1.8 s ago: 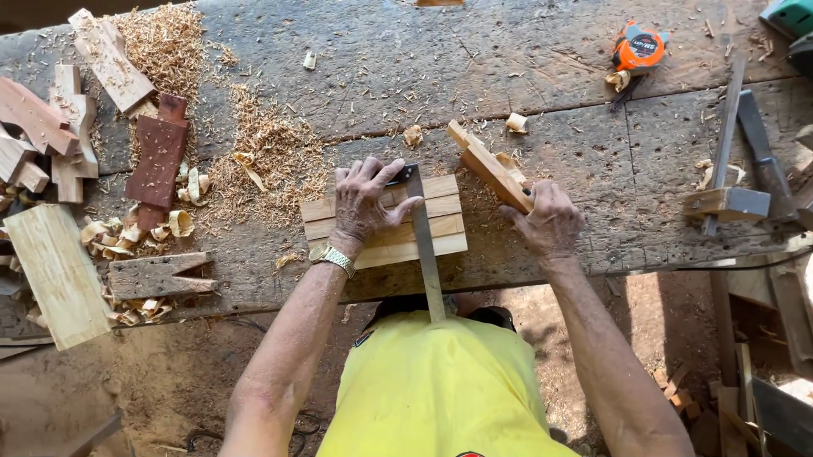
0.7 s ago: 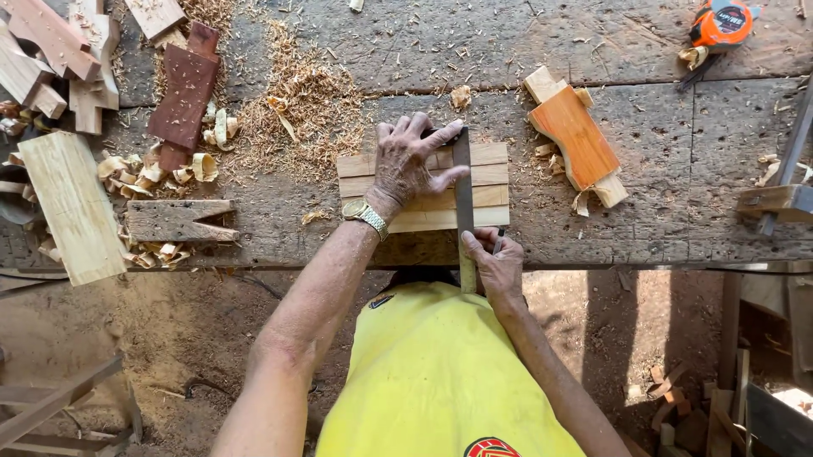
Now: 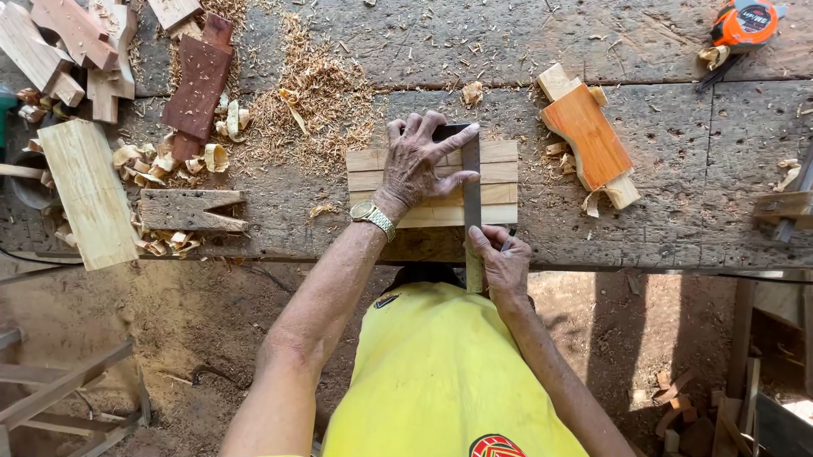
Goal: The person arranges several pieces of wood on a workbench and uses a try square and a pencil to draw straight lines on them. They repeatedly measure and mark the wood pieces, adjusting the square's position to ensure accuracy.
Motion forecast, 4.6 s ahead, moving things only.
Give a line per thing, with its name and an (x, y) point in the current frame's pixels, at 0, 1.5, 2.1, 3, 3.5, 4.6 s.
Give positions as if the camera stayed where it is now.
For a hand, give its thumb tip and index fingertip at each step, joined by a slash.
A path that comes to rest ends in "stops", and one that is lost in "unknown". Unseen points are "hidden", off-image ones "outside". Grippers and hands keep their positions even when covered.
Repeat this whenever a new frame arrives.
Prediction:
steel try square with black handle: (471, 188) (468, 184) (467, 187) (464, 186) (466, 194) (297, 208)
silver pen with black tip: (511, 235) (506, 230) (504, 196) (502, 246) (576, 285) (344, 318)
left hand: (477, 177)/(478, 125) (470, 206)/(468, 145) (470, 208)/(465, 150) (467, 208)/(464, 149) (461, 167)/(466, 151) (346, 328)/(345, 293)
right hand: (470, 230)/(473, 229) (466, 228)/(471, 231) (506, 178)/(490, 171) (500, 235)/(487, 230) (585, 259)/(550, 262) (335, 301)/(322, 251)

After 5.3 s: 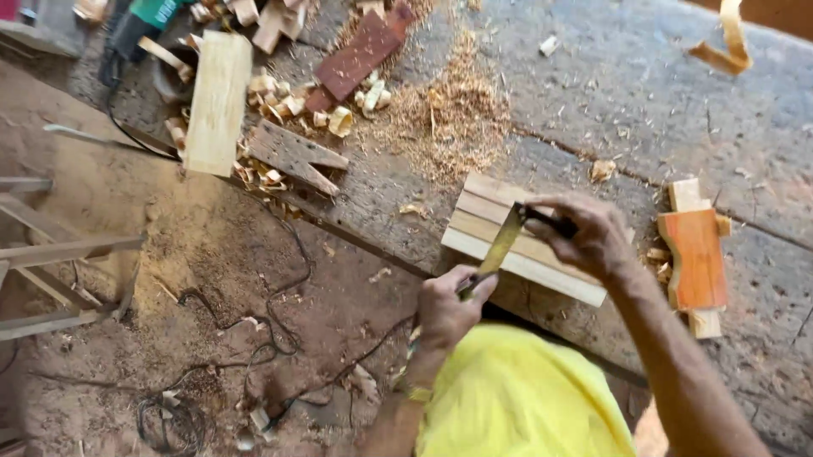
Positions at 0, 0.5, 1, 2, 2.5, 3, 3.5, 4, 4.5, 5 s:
steel try square with black handle: (508, 235) (505, 216) stops
silver pen with black tip: (466, 288) (460, 263) (462, 256) (460, 254) (460, 254) (457, 251) (423, 245) (475, 214) (484, 207) (487, 209)
left hand: (500, 282)/(481, 284) (483, 254)/(482, 268) (486, 248)/(484, 265) (486, 245)/(482, 262) (485, 246)/(481, 263) (485, 244)/(479, 261) (434, 221)/(447, 236) (482, 202)/(488, 198) (491, 198)/(500, 190) (494, 199)/(501, 193)
right hand: (530, 225)/(532, 202) (532, 182)/(531, 165) (527, 182)/(526, 161) (515, 189)/(525, 158) (513, 194)/(525, 160) (505, 206)/(515, 164) stops

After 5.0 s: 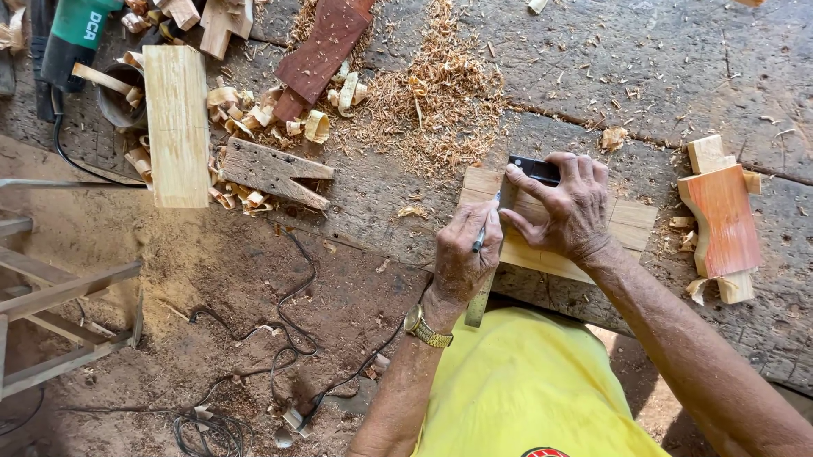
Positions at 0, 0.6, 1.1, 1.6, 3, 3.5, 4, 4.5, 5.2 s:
steel try square with black handle: (503, 216) (499, 222) (626, 190) (682, 285) (677, 230) (620, 206) (600, 201) (598, 179) (599, 154)
silver pen with black tip: (485, 226) (458, 312) (488, 245) (516, 183) (507, 166) (542, 192) (579, 221) (619, 252) (598, 245)
stack of pale wooden boards: (555, 227) (555, 227) (555, 227) (562, 225) (544, 183) (558, 197) stops
left hand: (492, 215)/(499, 206) (468, 298)/(475, 293) (477, 291)/(448, 246) (535, 252)/(620, 189) (531, 214)/(540, 162) (606, 308)/(627, 230) (565, 299)/(612, 244) (546, 246)/(591, 226) (541, 239)/(608, 200)
right hand: (506, 211)/(509, 167) (504, 209)/(509, 167) (697, 173)/(710, 156) (693, 338)/(684, 335) (639, 301)/(647, 293) (600, 292)/(603, 270) (614, 285)/(607, 279) (593, 236)/(586, 231) (576, 227)/(573, 230)

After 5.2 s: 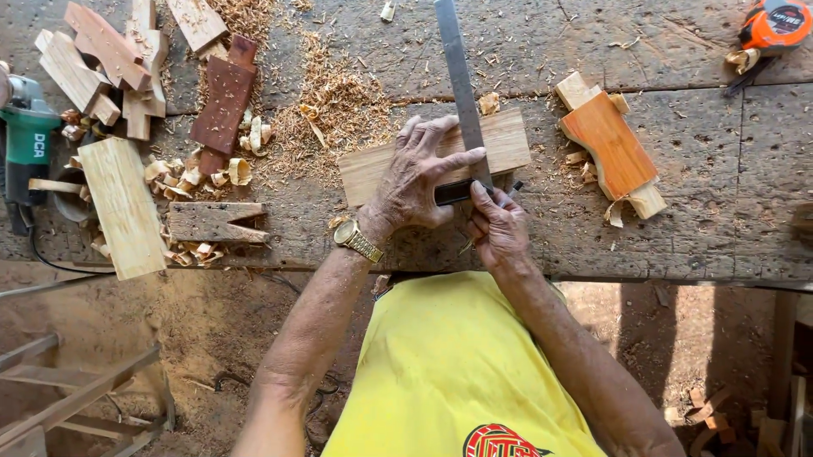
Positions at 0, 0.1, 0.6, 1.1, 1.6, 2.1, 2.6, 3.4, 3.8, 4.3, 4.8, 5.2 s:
steel try square with black handle: (467, 114) (466, 116) (469, 119) (467, 118) (464, 116) (466, 119) (464, 117) (419, 162) (426, 164) (378, 165) (377, 161) (377, 158)
silver pen with black tip: (506, 197) (505, 196) (506, 197) (488, 194) (512, 167) (511, 161) (538, 218) (447, 249) (406, 264) (391, 249) stops
left hand: (448, 207)/(484, 151) (448, 206)/(485, 150) (447, 205)/(485, 150) (447, 201)/(480, 153) (444, 212)/(479, 165) (443, 214)/(477, 166) (443, 211)/(477, 165) (396, 258)/(363, 238) (362, 257)/(369, 262) (396, 221)/(406, 220) stops
right hand: (479, 186)/(480, 190) (479, 187)/(480, 193) (481, 187)/(481, 193) (474, 196)/(480, 201) (511, 155)/(495, 137) (502, 145)/(487, 134) (524, 213)/(506, 210) (409, 257)/(411, 216) (440, 253)/(438, 232) (444, 211)/(426, 193) (440, 217)/(432, 202) (435, 216)/(431, 201)

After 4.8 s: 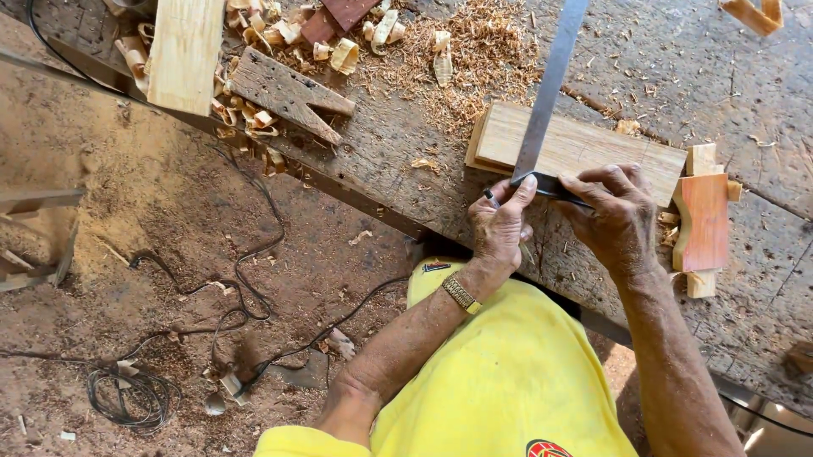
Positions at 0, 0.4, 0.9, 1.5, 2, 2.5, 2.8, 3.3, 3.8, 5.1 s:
steel try square with black handle: (541, 114) (543, 112) (547, 111) (547, 109) (552, 98) (554, 103) (555, 102) (557, 104) (589, 171) (779, 233)
silver pen with black tip: (499, 211) (500, 208) (504, 210) (502, 210) (491, 220) (506, 144) (522, 140) (501, 210) (411, 194) (640, 220)
left hand: (531, 178)/(528, 184) (530, 178)/(527, 183) (531, 179)/(530, 181) (531, 181)/(530, 181) (525, 183)/(512, 188) (516, 120)/(522, 142) (538, 108)/(543, 126) (517, 188)/(507, 213) (418, 169)/(445, 212) (663, 207)/(666, 191)
right hand: (556, 200)/(564, 182) (558, 197)/(567, 181) (549, 200)/(551, 133) (553, 207)/(539, 136) (549, 204)/(532, 147) (553, 208)/(533, 153) (555, 209)/(536, 151) (559, 207)/(538, 149) (587, 214)/(599, 207) outside

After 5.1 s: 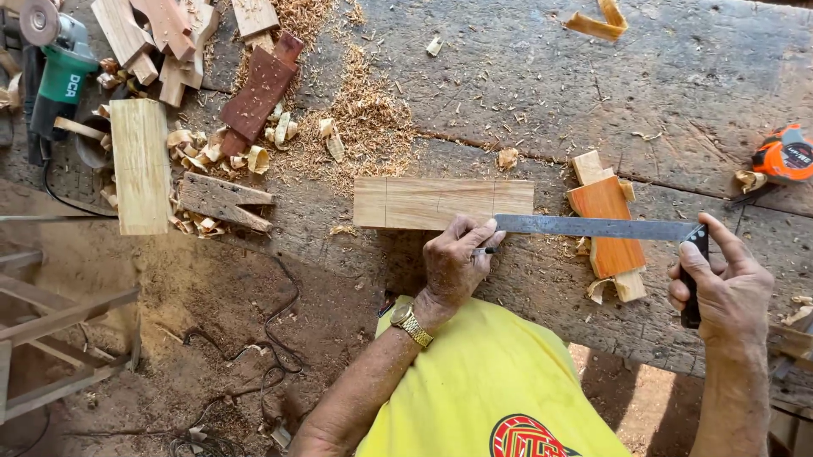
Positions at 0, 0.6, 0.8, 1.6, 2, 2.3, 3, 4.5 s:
steel try square with black handle: (616, 228) (611, 227) (610, 227) (611, 229) (516, 239) (459, 228) stops
silver pen with black tip: (480, 251) (482, 248) (483, 248) (482, 249) (380, 269) (333, 241) (326, 237) (334, 239)
left hand: (499, 234)/(493, 221) (498, 229)/(495, 219) (497, 230)/(495, 220) (491, 237)/(495, 221) (398, 249)/(393, 246) (353, 229)/(349, 219) (348, 231)/(351, 221) (364, 224)/(354, 220)
right hand: (688, 247)/(706, 211) (680, 246)/(696, 214) (681, 246)/(696, 215) (683, 247)/(699, 216) (588, 256)/(607, 213) (521, 249)/(541, 220) (519, 251)/(539, 227) (515, 253)/(539, 226)

